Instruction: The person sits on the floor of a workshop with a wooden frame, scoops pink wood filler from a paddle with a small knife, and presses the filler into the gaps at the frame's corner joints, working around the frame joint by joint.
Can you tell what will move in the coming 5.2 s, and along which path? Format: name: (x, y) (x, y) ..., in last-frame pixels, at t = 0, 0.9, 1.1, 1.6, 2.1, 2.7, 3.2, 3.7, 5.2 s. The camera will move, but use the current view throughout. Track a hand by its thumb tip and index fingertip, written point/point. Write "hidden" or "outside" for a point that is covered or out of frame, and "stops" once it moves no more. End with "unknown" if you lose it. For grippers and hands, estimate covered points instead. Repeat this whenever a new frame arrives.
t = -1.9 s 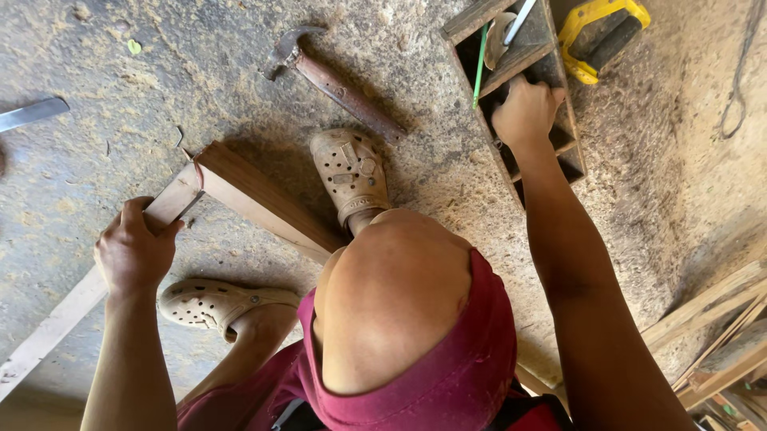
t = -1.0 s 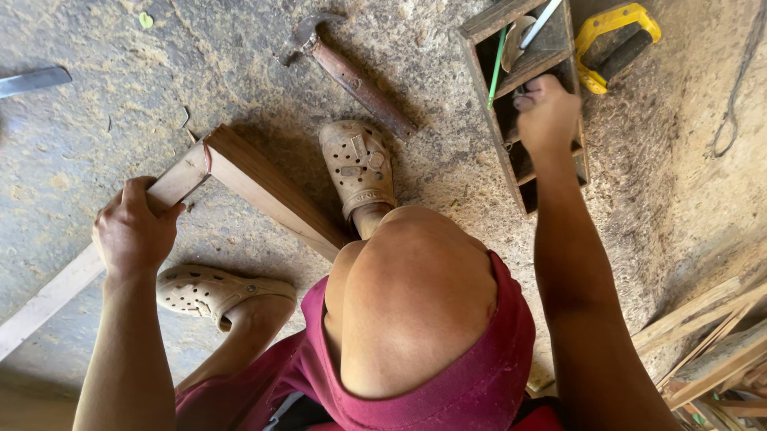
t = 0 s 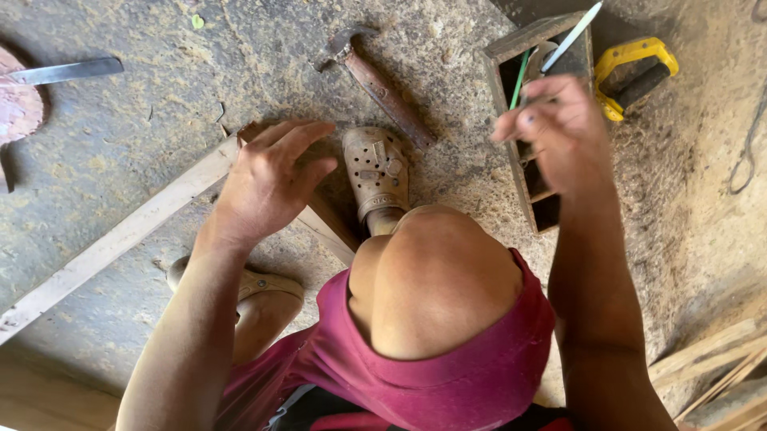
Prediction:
claw hammer with wooden handle: (373, 83) (373, 83) (373, 83) (373, 83) (390, 82) (407, 81) outside (312, 74) outside
small metal nail: hidden hidden hidden (448, 137) (282, 118) hidden hidden hidden hidden
left hand: (322, 162)/(318, 131) (99, 205)/(122, 209) (101, 204)/(122, 208) (260, 158)/(270, 130) (287, 127)/(275, 116) (206, 129)/(211, 132) (225, 131)/(231, 129) (239, 141)/(247, 142) (252, 135)/(258, 137)
right hand: (527, 112)/(529, 93) (528, 123)/(530, 116) (532, 125)/(540, 113) (463, 122)/(472, 92) (285, 110)/(277, 80) (420, 119)/(432, 81) (354, 51)/(361, 24) (344, 105)/(341, 70) (272, 40)/outside

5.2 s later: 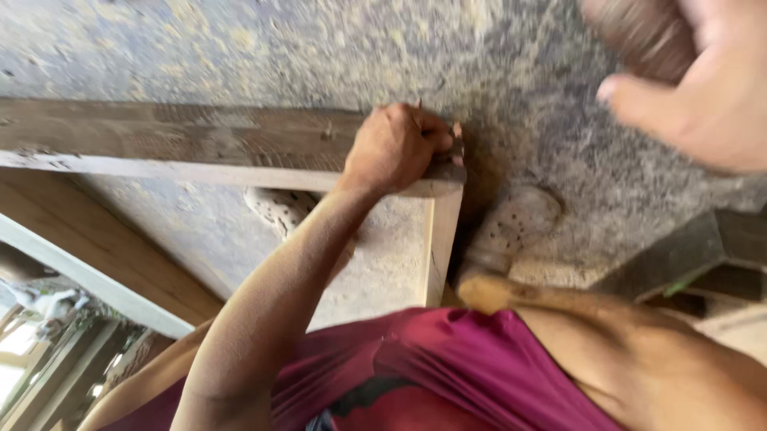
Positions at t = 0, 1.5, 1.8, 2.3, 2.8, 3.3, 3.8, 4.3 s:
claw hammer with wooden handle: (641, 34) (549, 99) outside (547, 114) outside outside (527, 126) outside
left hand: (449, 137)/(449, 136) (350, 149)/(347, 148) (355, 153)/(348, 153) (355, 154)/(351, 151) (352, 155)/(350, 152) (356, 157)/(352, 151) (353, 156)/(351, 148) (363, 159)/(357, 156)
right hand: (598, 111)/outside (596, 104)/(568, 37) (602, 64)/(609, 15) (609, 123)/(618, 96) (647, 17)/outside (622, 82)/outside (594, 161)/(572, 90) (675, 31)/outside

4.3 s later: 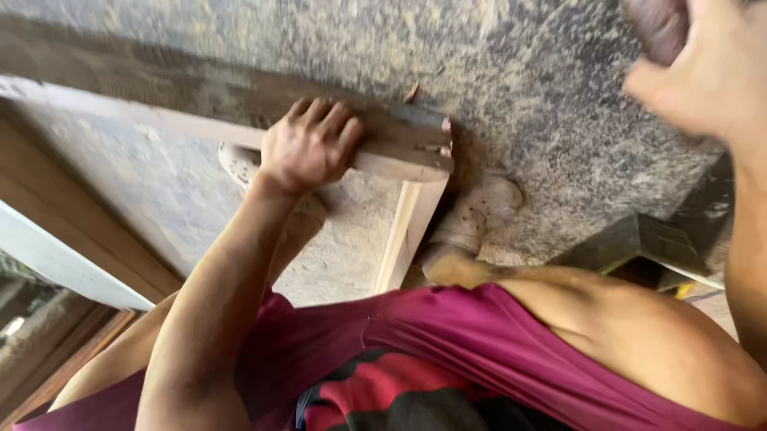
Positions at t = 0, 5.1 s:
left hand: (357, 134)/(351, 130) (311, 125)/(262, 60)
right hand: (638, 66)/(681, 21) (464, 205)/(496, 211)

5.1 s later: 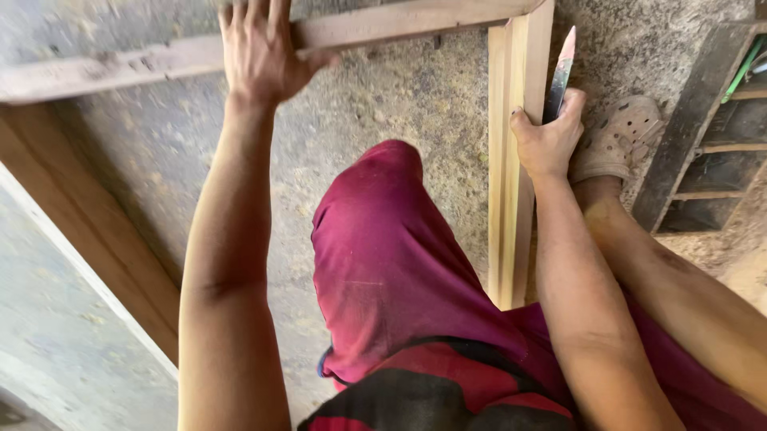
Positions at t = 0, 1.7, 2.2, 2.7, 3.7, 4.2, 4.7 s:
small putty knife: (561, 74) hidden (497, 347) outside outside outside hidden
left hand: (344, 50)/outside (363, 19)/outside unknown
right hand: (518, 109)/(554, 97) outside (479, 327)/(484, 319) (482, 308)/(476, 307) (681, 207)/(686, 214) outside outside

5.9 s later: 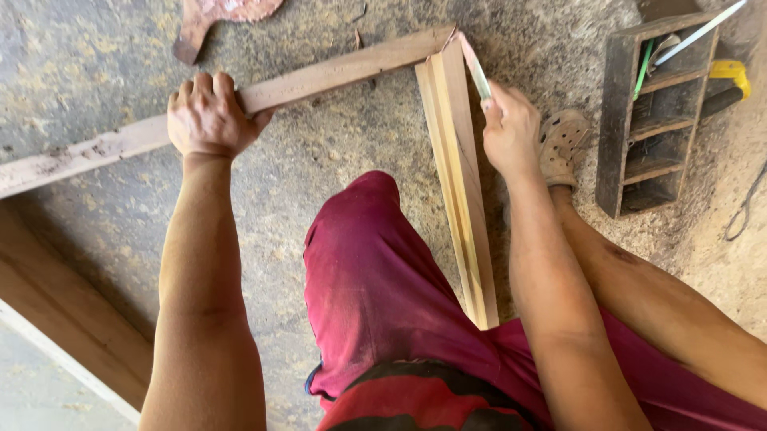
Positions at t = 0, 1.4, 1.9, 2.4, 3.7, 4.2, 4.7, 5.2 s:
small putty knife: (477, 72) (481, 61) (470, 64) (470, 59) (313, 120) (330, 124) (321, 120) (340, 108)
round wooden paddle with pink filler: (228, 10) (228, 10) hidden hidden (231, 119) (229, 119) (231, 124) (234, 117)
left hand: (270, 103)/(223, 97) (276, 96)/(234, 81) unknown
right hand: (490, 102)/(486, 83) (493, 100)/(487, 85) (488, 100)/(478, 77) (486, 88)/(474, 89) (329, 125)/(335, 136) (355, 133)/(353, 132) (342, 148)/(327, 119) (377, 116)/(359, 102)

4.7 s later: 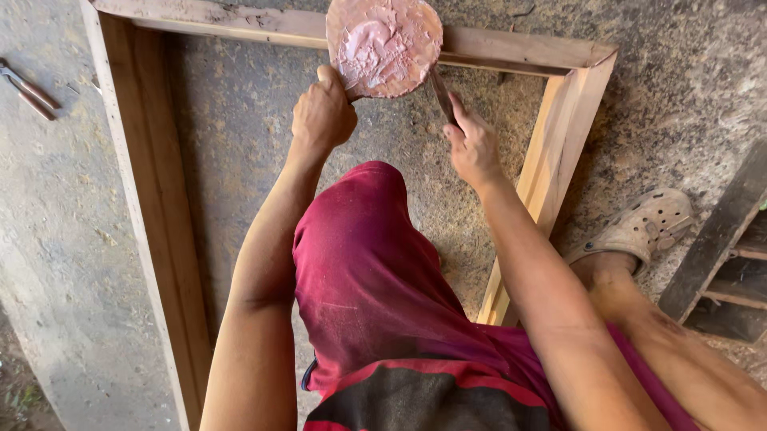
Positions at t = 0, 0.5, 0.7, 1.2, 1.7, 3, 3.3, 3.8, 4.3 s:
small putty knife: (441, 96) (470, 87) (468, 84) (463, 99) (439, 73) (507, 104) (613, 111) hidden hidden
round wooden paddle with pink filler: (383, 44) (389, 43) (391, 48) (390, 54) (389, 46) (322, 33) (299, 132) (366, 140) (366, 140)
left hand: (337, 100)/(326, 87) (364, 109)/(347, 90) (364, 108)/(347, 91) (367, 106)/(350, 90) (363, 105)/(348, 91) (334, 108)/(323, 90) (304, 185)/(289, 176) (328, 129)/(301, 131) outside/(394, 15)
right hand: (445, 130)/(447, 97) (499, 109)/(490, 89) (494, 109)/(485, 88) (486, 123)/(478, 103) (469, 105)/(461, 74) (526, 139)/(524, 116) (610, 151)/(621, 128) (579, 149)/(591, 126) (593, 149)/(605, 127)

